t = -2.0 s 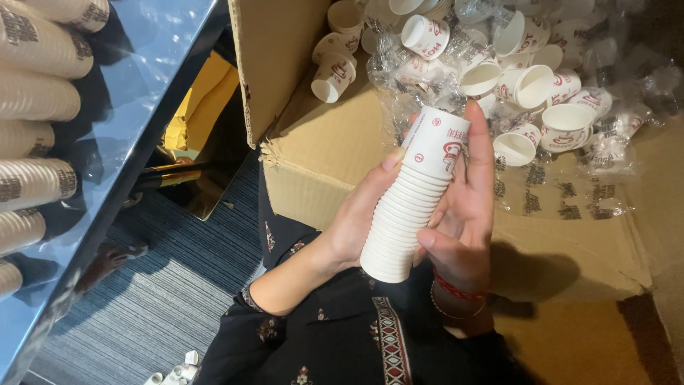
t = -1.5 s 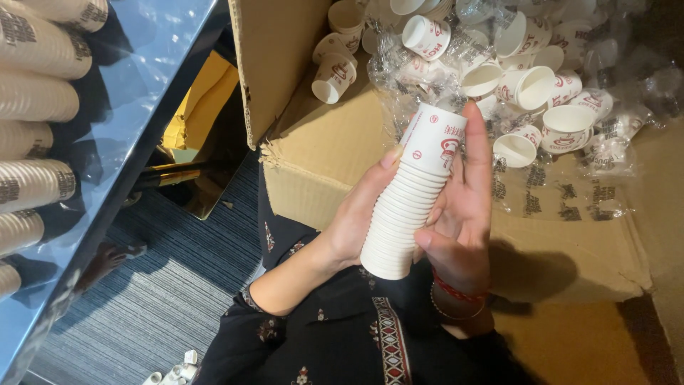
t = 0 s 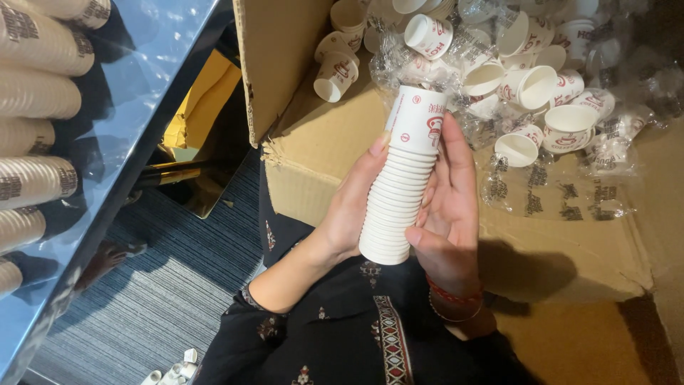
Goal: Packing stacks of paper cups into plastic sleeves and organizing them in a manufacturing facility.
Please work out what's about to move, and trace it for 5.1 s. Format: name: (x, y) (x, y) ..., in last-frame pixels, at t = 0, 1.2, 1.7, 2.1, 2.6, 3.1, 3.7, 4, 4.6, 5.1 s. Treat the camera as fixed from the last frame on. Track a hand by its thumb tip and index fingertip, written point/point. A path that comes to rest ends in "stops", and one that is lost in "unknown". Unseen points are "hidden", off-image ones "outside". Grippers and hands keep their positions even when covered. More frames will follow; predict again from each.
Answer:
tall stack of white paper cups: (402, 174) (402, 169) (399, 166) (398, 161) (396, 160) (391, 153) (326, 120) (334, 123) (95, 136) (10, 105)
clear printed plastic sleeve: hidden hidden hidden hidden hidden hidden (435, 139) (435, 134) (436, 103) (337, 125)
left hand: (378, 139)/(426, 157) (376, 135)/(426, 149) (375, 129)/(425, 159) (375, 125)/(423, 159) (371, 124)/(423, 148) (365, 122)/(413, 132) (320, 137)/(320, 98) (347, 142)/(328, 92) (139, 139)/(128, 97) (90, 101)/(18, 86)
right hand: (410, 229)/(449, 118) (408, 237)/(448, 121) (405, 240)/(449, 125) (404, 243)/(443, 125) (404, 246)/(440, 126) (401, 245)/(444, 127) (488, 168)/(506, 130) (460, 180)/(466, 151) (527, 182)/(513, 144) (435, 171)/(455, 173)

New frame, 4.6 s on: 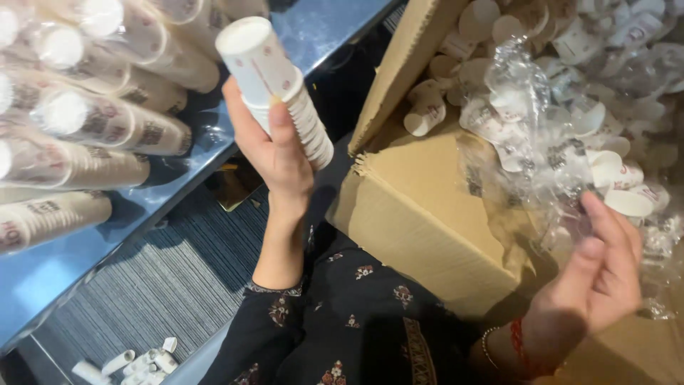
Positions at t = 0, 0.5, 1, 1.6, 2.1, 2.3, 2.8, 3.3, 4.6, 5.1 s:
tall stack of white paper cups: (277, 93) (204, 50) (226, 68) (227, 52) stops
clear printed plastic sleeve: (534, 150) (454, 143) (249, 177) (379, 201) (149, 47) (178, 114) (172, 109) (275, 160) outside outside
left hand: (285, 107)/(274, 73) (236, 67)/(182, 38) (271, 90)/(191, 66) (237, 128)/(254, 123) (167, 69)/(142, 35) (187, 82)/(161, 49) (204, 104)/(205, 87) (184, 112)/(196, 92) (158, 29)/(182, 15) (174, 32)/(196, 19)
right hand: (597, 236)/(589, 201) (527, 203)/(547, 209) (344, 150)/(330, 125) (305, 111)/(275, 94) outside (220, 8)/outside (241, 55)/(219, 26) (234, 70)/(193, 35) (230, 8)/outside outside

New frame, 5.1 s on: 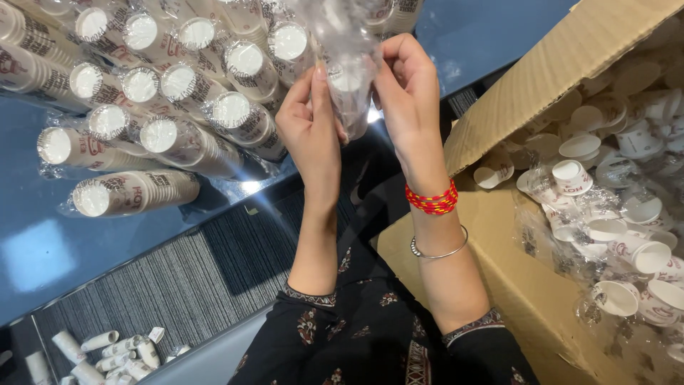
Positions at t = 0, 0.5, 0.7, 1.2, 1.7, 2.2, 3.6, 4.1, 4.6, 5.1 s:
tall stack of white paper cups: (348, 98) (348, 98) (348, 98) (348, 98) (348, 98) (353, 91) (480, 299) (498, 301) (555, 312) (621, 299)
clear printed plastic sleeve: (345, 48) (380, 54) (369, 58) (357, 67) (356, 69) (353, 80) (469, 291) (492, 304) (552, 308) (622, 302)
left hand: (320, 74)/(333, 66) (322, 72)/(333, 66) (324, 76)/(333, 72) (322, 86)/(326, 80) (331, 103)/(325, 93) (332, 118)/(325, 92) (490, 327)/(530, 289) (514, 339)/(555, 269) outside (565, 322)/(620, 266)
right hand: (372, 59)/(370, 55) (384, 63)/(371, 53) (377, 67)/(365, 66) (375, 73)/(374, 83) (383, 77)/(408, 52) (331, 113)/(371, 85) (463, 356)/(496, 318) (513, 333)/(529, 321) outside/(627, 384) outside

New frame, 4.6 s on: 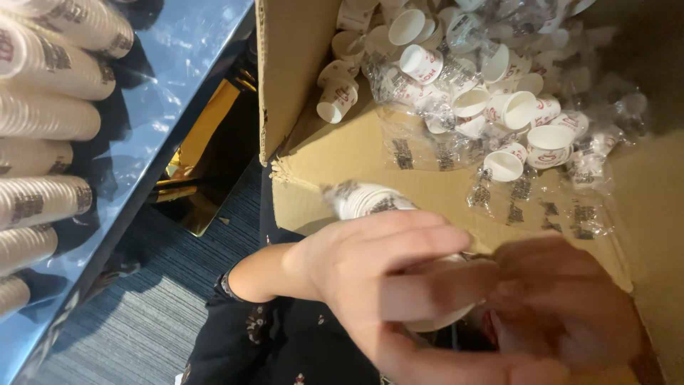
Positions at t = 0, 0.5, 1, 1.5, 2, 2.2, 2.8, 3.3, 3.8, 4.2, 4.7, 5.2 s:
tall stack of white paper cups: (401, 241) (483, 174) (494, 201) (468, 186) (463, 205) (462, 206) (441, 213) (442, 200) (385, 154) (331, 176) (216, 220) outside
clear printed plastic sleeve: (398, 237) (487, 177) (503, 204) (486, 182) (475, 205) (483, 207) (445, 213) (443, 200) (378, 150) (324, 174) (212, 223) outside
left hand: (474, 294)/(511, 319) (440, 228)/(427, 167) (459, 243)/(457, 148) (461, 225)/(471, 152) (435, 218)/(460, 164) (439, 224)/(460, 168) (437, 235)/(445, 173) (382, 304)/(425, 133) (437, 181)/(419, 142) (375, 188)/(349, 153) (261, 210)/(255, 199) outside
right hand: (495, 311)/(493, 271) (577, 191)/(575, 196) (647, 209)/(647, 221) (624, 275)/(682, 256) (488, 232)/(495, 215) (483, 238)/(588, 234) (477, 237)/(475, 212) (529, 189)/(502, 181) (448, 208)/(447, 172) (393, 214)/(402, 185) (359, 233)/(396, 185) (376, 218)/(403, 176)

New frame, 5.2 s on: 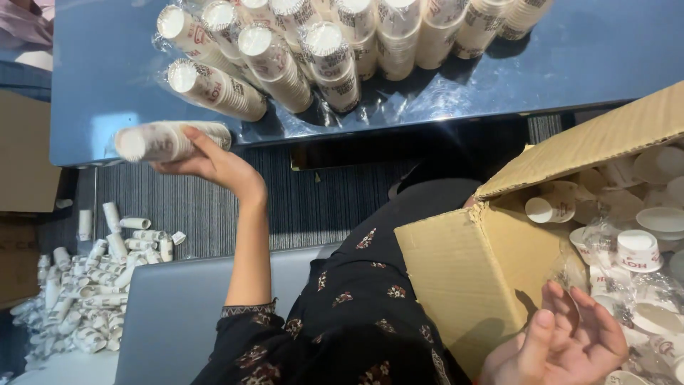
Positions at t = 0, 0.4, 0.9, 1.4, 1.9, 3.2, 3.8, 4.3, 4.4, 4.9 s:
tall stack of white paper cups: (174, 141) (158, 89) (169, 43) (175, 34) hidden hidden hidden hidden hidden hidden
clear printed plastic sleeve: (171, 141) (156, 88) (169, 43) (175, 34) hidden hidden hidden hidden hidden hidden
left hand: (193, 133)/(149, 148) (200, 114)/(152, 107) (235, 84)/(165, 52) (153, 83)/(166, 44) (438, 268)/(435, 241) (544, 214)/(541, 228) (544, 215)/(544, 229) (545, 224)/(546, 235) (548, 224)/(549, 236) (554, 229)/(553, 241)
right hand: (546, 313)/(602, 312) (551, 319)/(605, 320) (553, 320)/(606, 323) (549, 326)/(598, 327) outside outside outside outside outside outside

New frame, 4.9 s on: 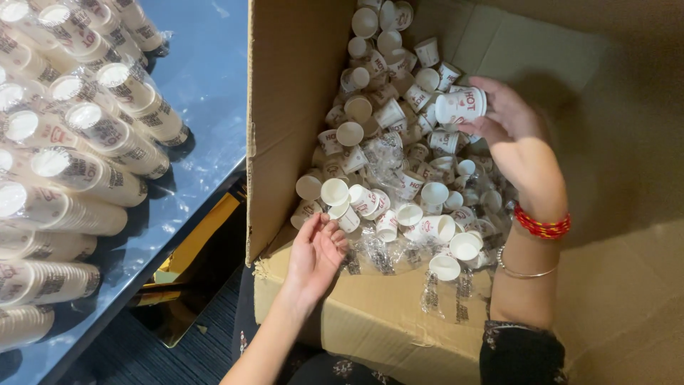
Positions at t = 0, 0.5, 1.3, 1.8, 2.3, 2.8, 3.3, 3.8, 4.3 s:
white paper cup with red HOT print: (461, 105) (466, 104) (465, 101) (460, 94) (407, 169) (409, 168) (369, 175) (341, 205) (341, 198)
white paper cup with red print: (362, 199) (362, 199) (362, 199) (362, 199) (362, 199) (362, 199) (346, 193) (334, 209) (323, 207)
left hand: (317, 214)/(323, 222) (314, 214)/(319, 222) (313, 212)/(319, 220) (317, 212)/(318, 210) (352, 233)/(335, 202) (357, 220)/(348, 189) (333, 199)/(332, 184) (320, 211)/(327, 197) (320, 207)/(332, 201)
right hand: (477, 120)/(470, 83) (476, 127)/(491, 79) (484, 114)/(513, 77) (489, 112)/(485, 102) (419, 190)/(404, 173) (413, 198)/(403, 177) (383, 215)/(371, 188) (341, 226)/(326, 198) (349, 221)/(333, 178)

